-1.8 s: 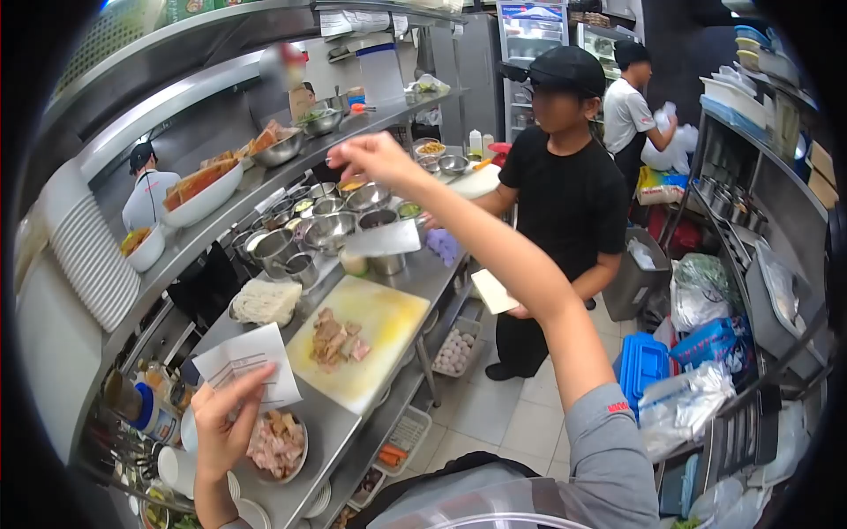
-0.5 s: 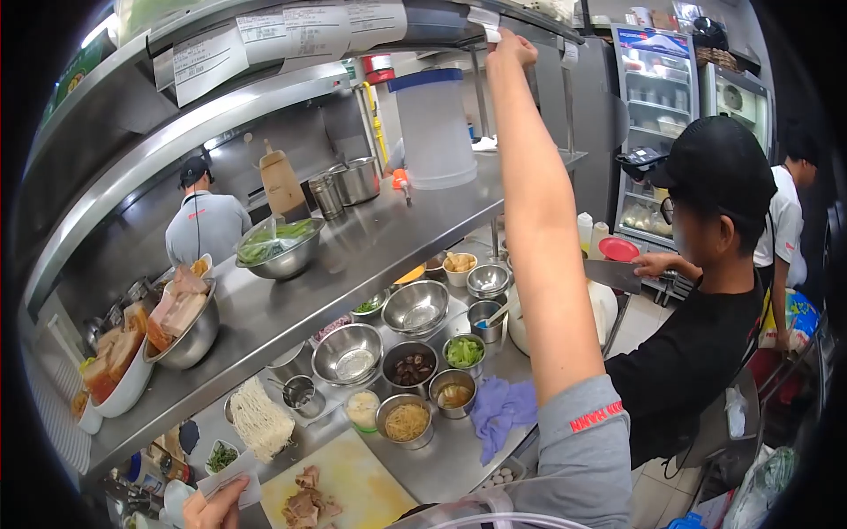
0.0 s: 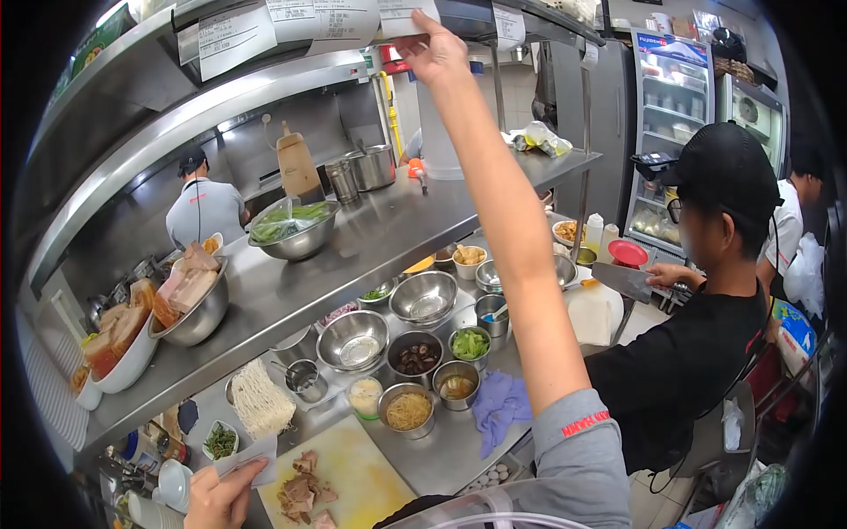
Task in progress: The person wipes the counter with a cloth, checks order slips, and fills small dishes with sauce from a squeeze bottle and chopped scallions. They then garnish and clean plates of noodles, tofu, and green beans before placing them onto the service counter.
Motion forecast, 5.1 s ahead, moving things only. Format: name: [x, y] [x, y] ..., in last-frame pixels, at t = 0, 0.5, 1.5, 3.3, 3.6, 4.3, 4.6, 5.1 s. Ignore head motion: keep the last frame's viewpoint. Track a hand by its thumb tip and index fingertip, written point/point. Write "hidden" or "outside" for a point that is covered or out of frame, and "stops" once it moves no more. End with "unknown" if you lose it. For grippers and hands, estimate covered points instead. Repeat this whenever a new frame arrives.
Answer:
white paper order slip: [250, 460] [164, 384] [240, 44] hidden hidden hidden hidden hidden
printed order slip: [406, 16] [475, 15] [463, 12] hidden hidden hidden hidden hidden
left hand: [244, 486]/[257, 468] [169, 428]/[178, 403] [223, 49]/[224, 63] unknown
right hand: [416, 15]/[419, 15] [468, 11]/[470, 19] [345, 12]/[323, 46] unknown

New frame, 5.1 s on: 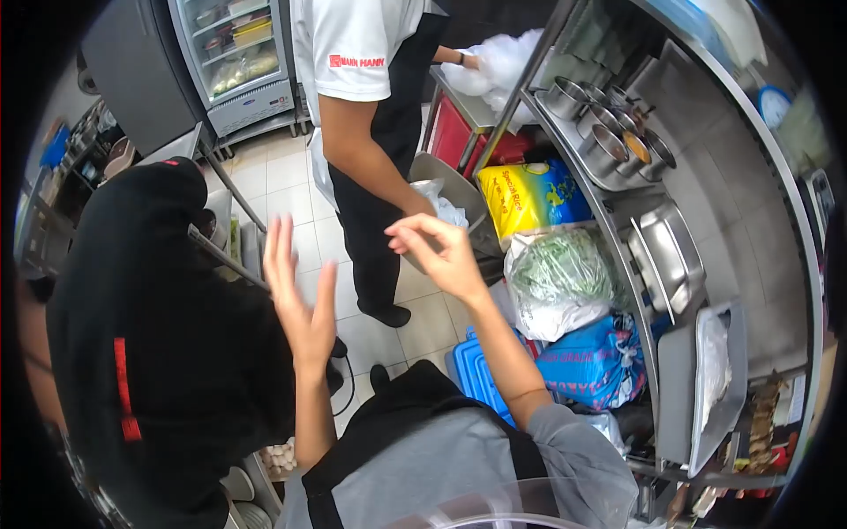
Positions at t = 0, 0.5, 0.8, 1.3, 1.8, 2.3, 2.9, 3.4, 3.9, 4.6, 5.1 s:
white bowl of stir-fried noodles: [118, 197] [118, 197] [118, 197] [118, 197] [118, 197] [116, 206] [140, 139] [126, 95] [57, 164] outside outside
left hand: [330, 264]/[288, 221] [417, 63]/[378, 17] [330, 100]/[323, 70] [171, 174]/[159, 170] [177, 159]/[166, 159] [164, 122]/[156, 119] [163, 128]/[145, 125] [122, 103]/[117, 121] [148, 46]/[87, 103] outside unknown
right hand: [403, 232]/[393, 232] [418, 69]/[440, 37] [399, 2]/outside [258, 57]/[255, 44] [135, 149]/[133, 155] [124, 199]/[128, 196] [152, 122]/[152, 129] [158, 54]/[149, 69] [92, 89]/[80, 119] outside unknown

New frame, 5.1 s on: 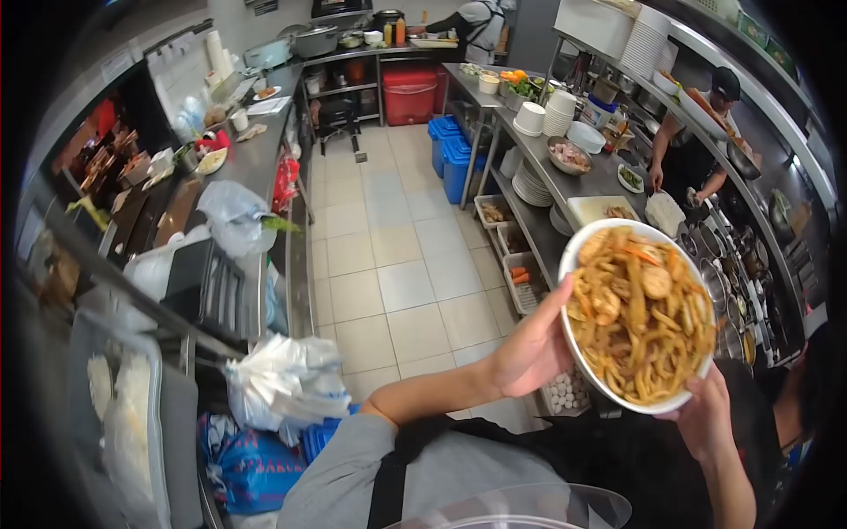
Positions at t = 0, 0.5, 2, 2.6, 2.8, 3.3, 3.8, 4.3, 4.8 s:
white bowl of stir-fried noodles: [638, 316] [389, 123] [251, 135] [255, 134] [257, 133] [256, 137] [254, 138] [255, 136] [258, 125]
brown wiping cloth: [250, 132] [250, 132] [251, 129] [256, 127] [254, 131] [247, 131] [251, 132] [249, 146] [269, 128]
left hand: [567, 277]/[609, 275] [346, 123]/[368, 122] [251, 153]/[247, 158] [237, 152]/[235, 151] [238, 148]/[237, 149] [237, 149]/[236, 151] [235, 152]/[235, 155] [236, 146]/[235, 155] [252, 143]/[250, 149]
right hand: [694, 375]/[681, 342] [425, 142]/[429, 135] [266, 124]/[262, 126] [244, 125]/[243, 127] [242, 130]/[241, 130] [238, 138]/[238, 137] [258, 124]/[257, 126] [240, 140]/[242, 140] [259, 121]/[262, 120]

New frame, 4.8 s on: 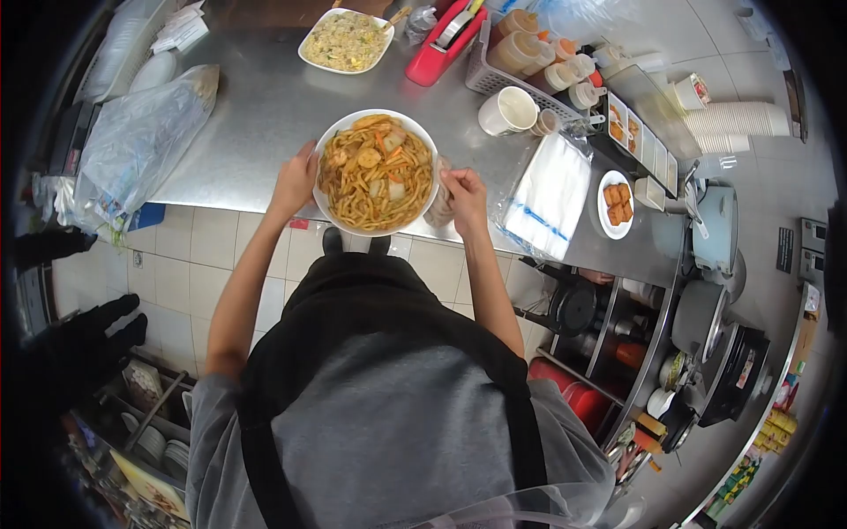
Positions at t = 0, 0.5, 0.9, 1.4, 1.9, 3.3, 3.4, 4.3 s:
white bowl of stir-fried noodles: [376, 172] [399, 148] [397, 142] [423, 126] [626, 170] [649, 177] stops
brown wiping cloth: [441, 196] [420, 218] [457, 204] [458, 155] stops
left hand: [316, 153]/[318, 146] [381, 203]/[370, 195] [360, 193]/[373, 175] [367, 187]/[354, 153] [595, 205]/[581, 177] [634, 199]/[622, 165] stops
right hand: [444, 173]/[448, 179] [443, 201]/[443, 207] [499, 193]/[497, 183] [628, 164]/[626, 159] [634, 135]/[633, 122] [679, 150]/[676, 141] [658, 139]/[657, 136] [658, 162]/[657, 162]

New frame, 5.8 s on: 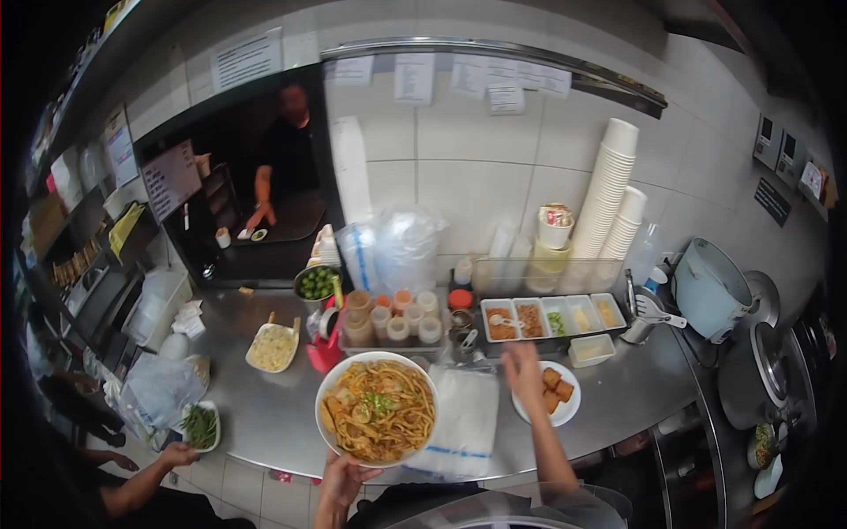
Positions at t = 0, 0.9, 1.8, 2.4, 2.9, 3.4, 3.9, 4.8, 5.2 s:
white bowl of stir-fried noodles: [377, 409] [252, 364] [249, 270] [255, 260] stops
brown wiping cloth: hidden [334, 428] [332, 404] [333, 410] [327, 417] [327, 417] [327, 417] [327, 417] [338, 421]
white plate of fried tofu squares: [549, 393] [549, 393] [549, 393] [549, 393] [549, 393] [550, 390] [541, 405] [380, 428] [321, 413]
left hand: [355, 459]/[347, 430] [247, 404]/[248, 382] [245, 288]/[253, 281] [235, 302]/[239, 291] [200, 351]/[208, 315] [193, 375]/[203, 338] [250, 394]/[265, 363] [345, 405]/[360, 406] [281, 389]/[297, 390]
right hand: [507, 356]/[508, 346] [326, 430]/[325, 427] [314, 416]/[329, 407] [319, 418]/[324, 412] [564, 435]/[568, 436] [570, 414]/[570, 418] [568, 432]/[571, 424] [412, 454]/[421, 445] [338, 433]/[350, 421]

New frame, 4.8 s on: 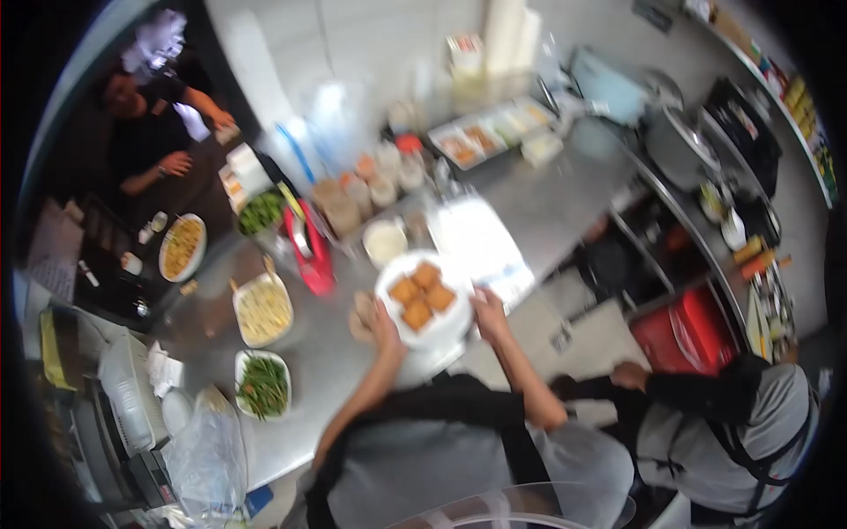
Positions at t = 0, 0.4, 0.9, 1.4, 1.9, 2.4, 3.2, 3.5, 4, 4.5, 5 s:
brown wiping cloth: [364, 319] [382, 314] [404, 309] [432, 310] [440, 313] [416, 311] [416, 311] [416, 311] [429, 337] [429, 324] [417, 326]
white plate of fried tofu squares: [422, 298] [365, 325] [351, 337] [348, 336] [348, 336] [348, 337] [348, 337] [348, 337] [348, 339] [355, 335] [358, 334]
left hand: [377, 301]/[387, 293] [315, 334]/[327, 322] [307, 342]/[316, 334] [325, 369]/[311, 355] [336, 369]/[329, 364] [315, 377]/[307, 370] [322, 372]/[304, 365] [318, 375]/[309, 369] [329, 375]/[314, 366] [319, 354]/[309, 336] [321, 352]/[312, 336]
right hand: [469, 298]/[468, 287] [397, 329]/[398, 309] [430, 300]/[421, 290] [384, 315]/[371, 302] [378, 309]/[364, 293] outside outside [324, 98]/[313, 88] [428, 338]/[432, 332] [413, 303]/[411, 299] [394, 313]/[385, 301]

